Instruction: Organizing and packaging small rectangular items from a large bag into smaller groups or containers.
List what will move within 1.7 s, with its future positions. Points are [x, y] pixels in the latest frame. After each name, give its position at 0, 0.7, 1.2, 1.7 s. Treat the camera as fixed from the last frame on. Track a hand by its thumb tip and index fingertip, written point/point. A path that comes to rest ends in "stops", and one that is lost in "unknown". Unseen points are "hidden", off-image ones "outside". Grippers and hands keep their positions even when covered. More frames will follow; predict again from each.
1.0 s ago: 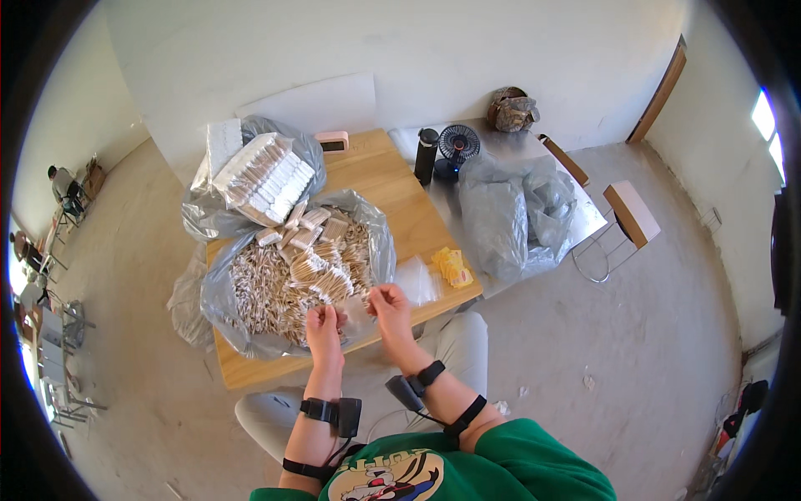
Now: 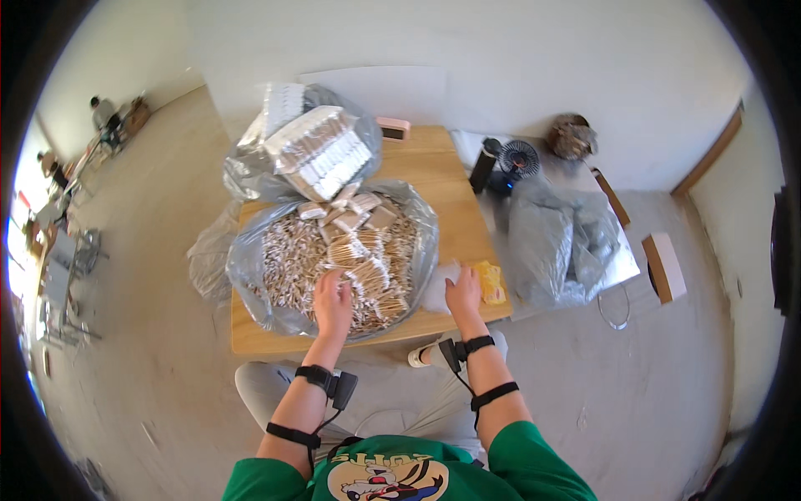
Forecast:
small packet of cotton swabs: [382, 218] [382, 218] [387, 217] [393, 230]
left hand: [346, 285]/[341, 273] [319, 269]/[316, 254] [311, 267]/[301, 250] [324, 267]/[311, 249]
right hand: [450, 282]/[463, 267] [397, 266]/[396, 253] [385, 226]/[398, 206] [395, 224]/[407, 215]

